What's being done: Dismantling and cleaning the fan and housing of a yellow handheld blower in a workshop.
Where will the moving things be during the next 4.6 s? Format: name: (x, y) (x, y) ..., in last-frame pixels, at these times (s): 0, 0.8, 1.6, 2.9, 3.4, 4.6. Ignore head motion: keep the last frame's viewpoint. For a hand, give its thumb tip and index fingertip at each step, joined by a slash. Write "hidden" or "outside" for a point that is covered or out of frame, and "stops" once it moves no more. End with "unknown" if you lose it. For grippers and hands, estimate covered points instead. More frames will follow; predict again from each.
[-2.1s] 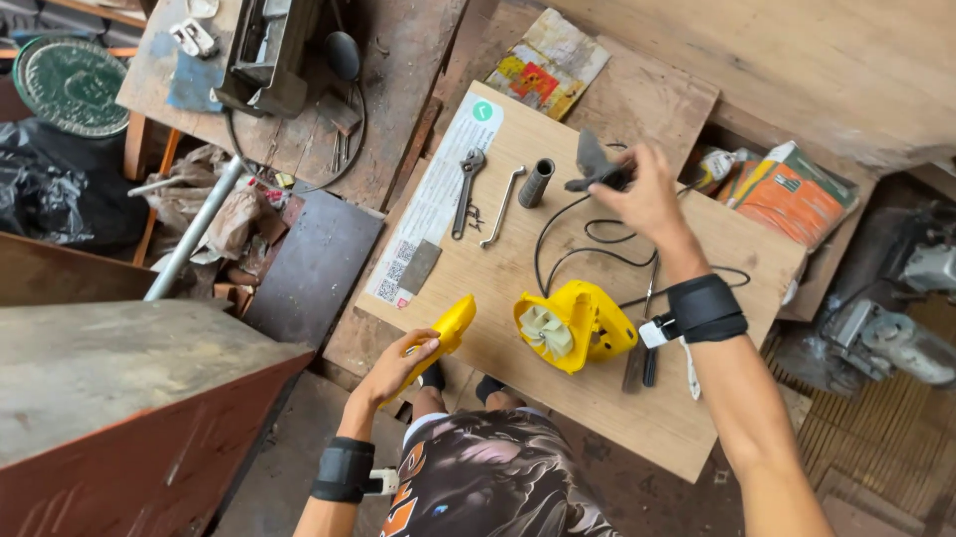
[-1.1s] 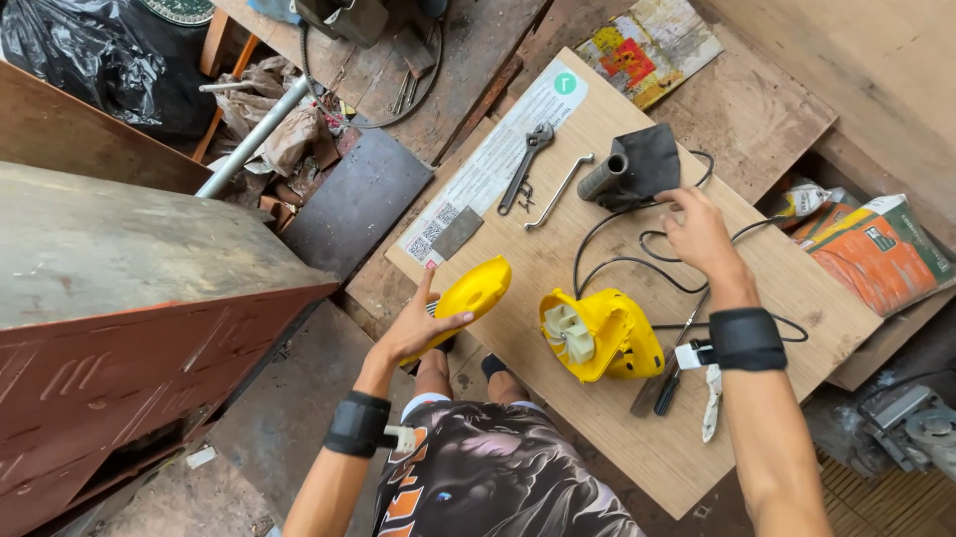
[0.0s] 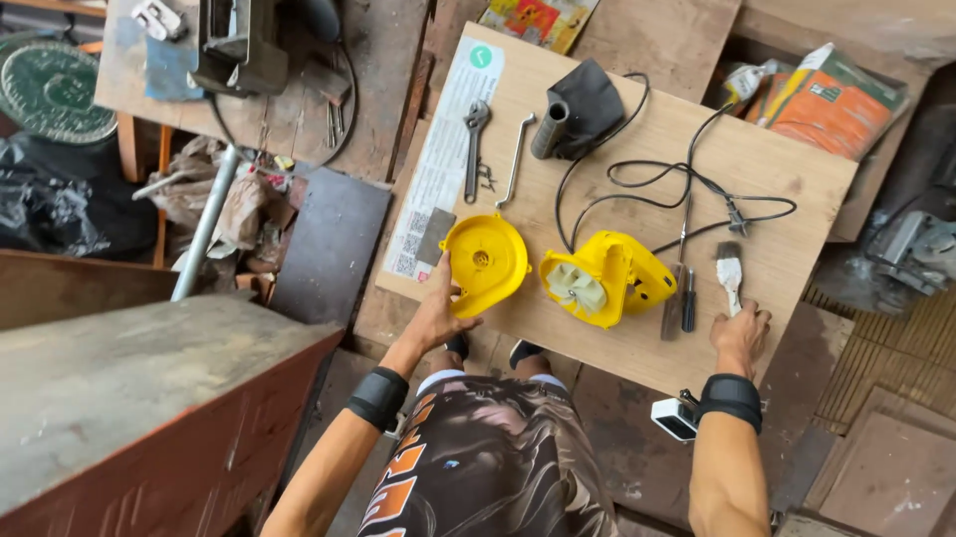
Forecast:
yellow blower housing cover: (482, 263) (524, 305) (480, 211) (504, 227) (488, 180) (472, 210)
white-handled paintbrush: (730, 277) (838, 345) (413, 272) (528, 221) (566, 222) (539, 260)
left hand: (480, 320)/(442, 248) (436, 271)/(468, 270) (398, 225)/(436, 247) (389, 196)/(444, 224) (368, 188)/(431, 197) (368, 153)/(393, 129)
right hand: (719, 314)/(747, 301) (832, 332)/(854, 316) (472, 254)/(487, 232) (561, 208)/(576, 197) (586, 223)/(608, 212) (549, 254)/(544, 241)

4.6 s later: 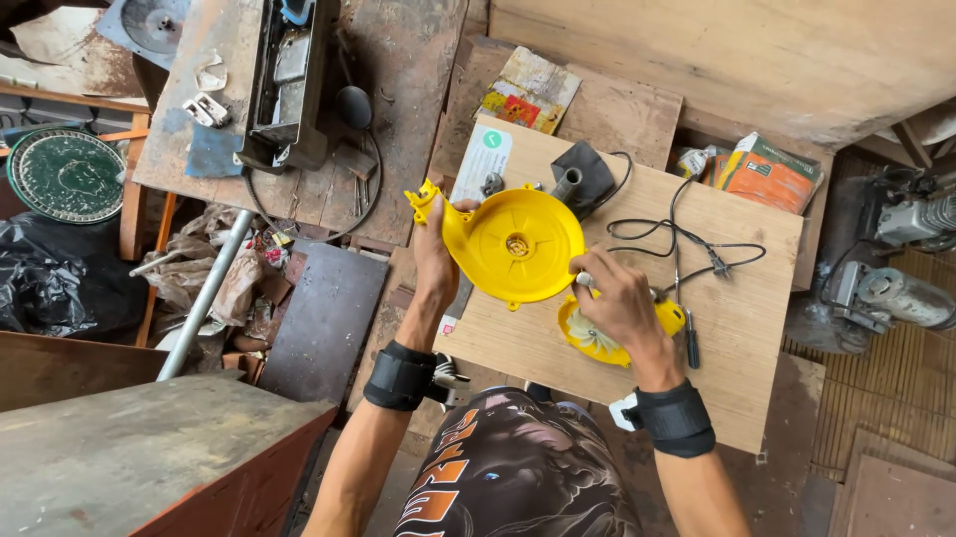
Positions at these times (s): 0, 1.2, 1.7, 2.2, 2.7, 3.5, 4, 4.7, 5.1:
yellow blower housing cover: (515, 245) (514, 255) (521, 255) (517, 255) (511, 260) (520, 262) (505, 262) (517, 246) (521, 277)
white-handled paintbrush: (583, 279) (543, 266) (551, 272) (594, 251) (542, 262) (525, 282) (565, 284) (535, 281) (548, 282)
left hand: (432, 198)/(444, 182) (431, 205)/(463, 205) (437, 200)/(469, 199) (430, 202)/(462, 202) (426, 209)/(457, 207) (430, 215)/(461, 213) (428, 207)/(459, 207) (445, 206)/(476, 203) (438, 210)/(482, 220)
right hand: (581, 280)/(576, 269) (543, 286)/(551, 273) (564, 281)/(575, 271) (589, 253)/(602, 246) (536, 276)/(549, 264) (525, 300)/(536, 293) (561, 280)/(576, 281) (537, 283)/(544, 278) (549, 293)/(555, 284)

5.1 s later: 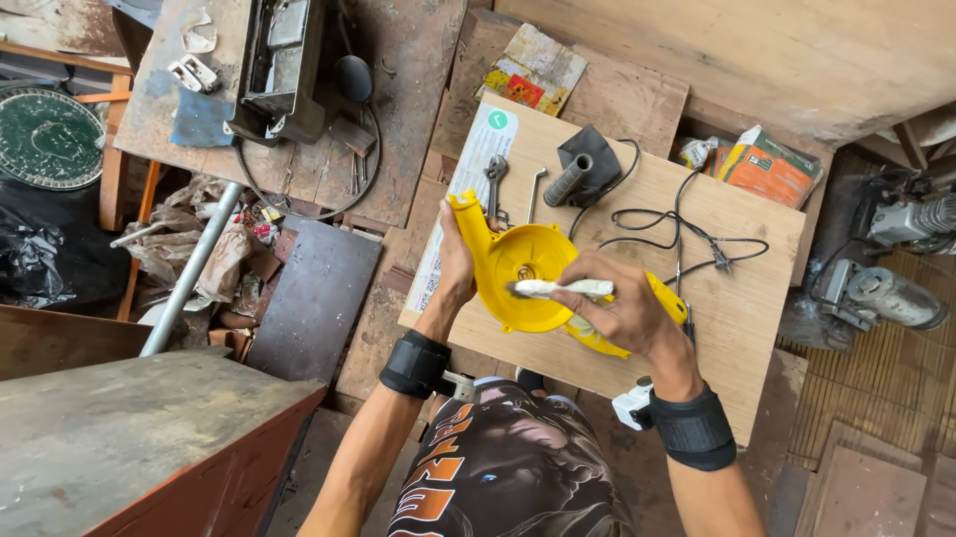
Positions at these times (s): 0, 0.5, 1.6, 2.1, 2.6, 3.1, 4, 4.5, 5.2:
yellow blower housing cover: (524, 274) (522, 306) (484, 301) (460, 295) (451, 299) (517, 287) (414, 180) (449, 146) (500, 154)
white-handled paintbrush: (556, 288) (536, 243) (518, 268) (592, 305) (636, 322) (748, 371) (657, 313) (631, 299) (636, 307)
left hand: (441, 204)/(486, 214) (463, 221)/(511, 238) (456, 211)/(488, 242) (414, 231)/(432, 244) (412, 223)/(423, 241) (461, 215)/(474, 237) (405, 238)/(401, 230) (425, 191)/(421, 186) (462, 189)/(463, 185)
right hand: (557, 299)/(563, 290) (536, 248)/(542, 242) (509, 284)/(516, 277) (588, 305)/(598, 302) (640, 318)/(647, 318) (762, 348)/(746, 354) (643, 302)/(646, 292) (616, 286)/(622, 281) (619, 293)/(626, 290)

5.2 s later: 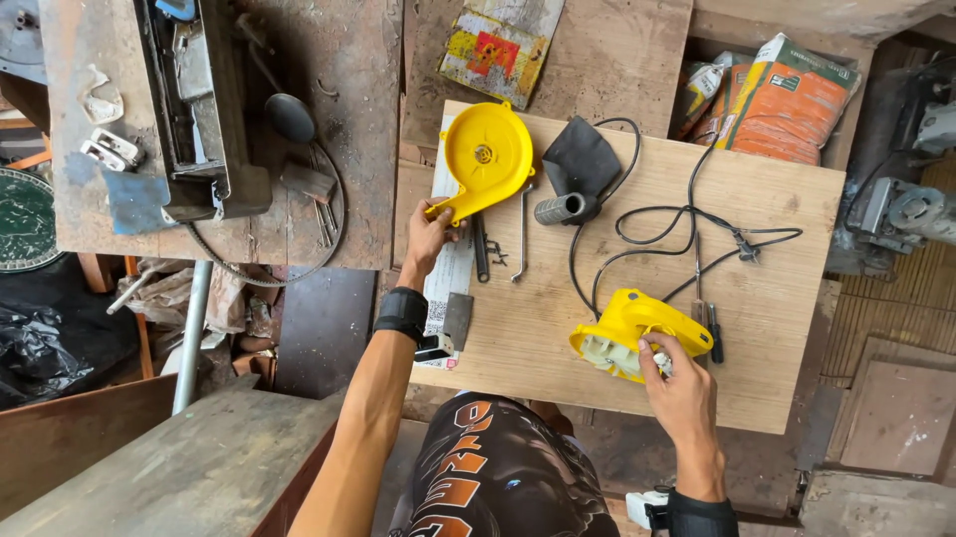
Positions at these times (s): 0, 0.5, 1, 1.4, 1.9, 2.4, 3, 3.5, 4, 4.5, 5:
yellow blower housing cover: (485, 155) (496, 175) (496, 178) (510, 188) stops
white-handled paintbrush: (662, 361) (662, 363) (701, 395) (676, 389) (810, 404) (732, 391) (706, 352) (700, 352) (688, 347) (694, 354) (699, 363)
yellow blower body with fan: (635, 334) (635, 334) (635, 334) (635, 334) (653, 352) (672, 350) (669, 360) (659, 356) (651, 347) stops
left hand: (448, 208)/(448, 201) (456, 222)/(435, 210) (461, 255)/(426, 214) (520, 313)/(519, 282) (607, 349)/(599, 317) (617, 336)/(607, 319) (625, 340)/(609, 337) (619, 336)/(608, 331) (613, 333)/(609, 323) stops
right hand: (641, 347)/(649, 337) (642, 349)/(648, 338) (678, 370)/(679, 353) (699, 381)/(681, 375) (783, 388)/(771, 374) (683, 385)/(685, 352) (693, 352)/(691, 336) (691, 351)/(684, 331) (674, 342)/(678, 320) (680, 339)/(678, 321) (682, 343)/(680, 337)

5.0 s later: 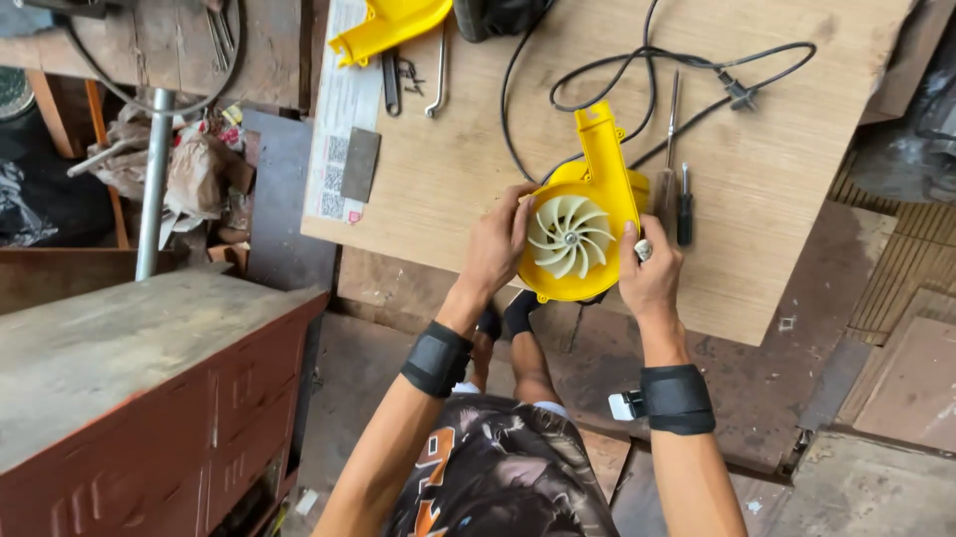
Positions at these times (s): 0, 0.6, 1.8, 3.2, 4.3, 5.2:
white-handled paintbrush: (642, 249) (691, 255) (719, 218) (659, 239) stops
silver offset ring wrench: (442, 70) (446, 67) (483, 150) (590, 274) (575, 283) (602, 260)
left hand: (530, 200)/(535, 187) (444, 100)/(428, 88) (465, 216)/(473, 216) (555, 260)/(553, 230) stops
right hand: (627, 225)/(629, 221) (672, 233)/(673, 228) (710, 229)/(733, 210) (610, 312)/(622, 296) (589, 319)/(606, 307) (636, 282)/(628, 270)

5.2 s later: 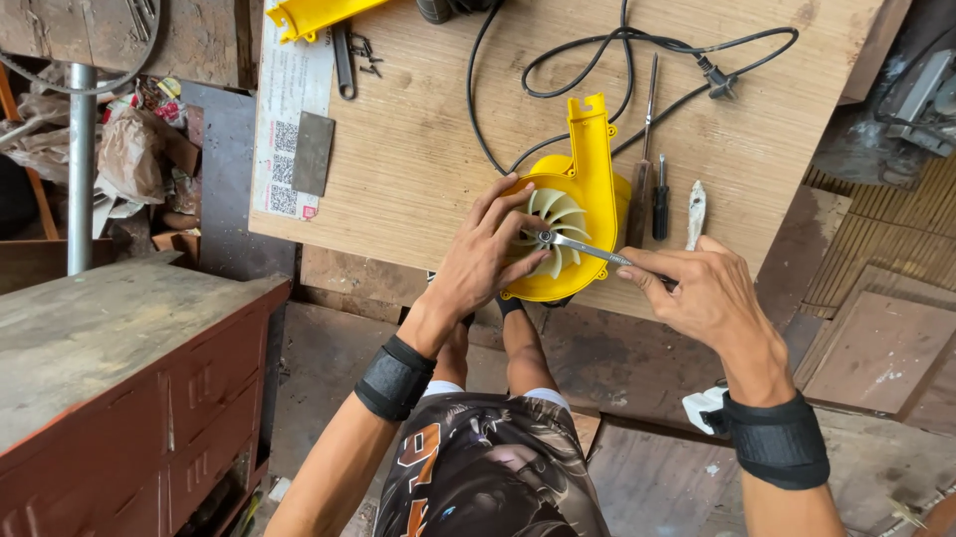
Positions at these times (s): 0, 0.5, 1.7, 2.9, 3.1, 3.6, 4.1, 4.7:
silver offset ring wrench: (600, 254) (597, 253) (576, 271) (580, 278) (582, 267) (589, 235) (579, 218) (582, 275)
left hand: (548, 256)/(543, 225) (556, 288)/(542, 227) (561, 294)/(549, 198) (541, 287)/(552, 209) (545, 290)/(549, 206) (523, 306)/(563, 218) (532, 304)/(567, 216) (558, 284)/(544, 198)
right hand: (634, 275)/(625, 262) (641, 266)/(624, 254) (594, 299)/(600, 304) (602, 305)/(621, 315) (609, 294)/(629, 302) (654, 218)/(646, 206) (615, 199)/(622, 192) (605, 304)/(596, 308)

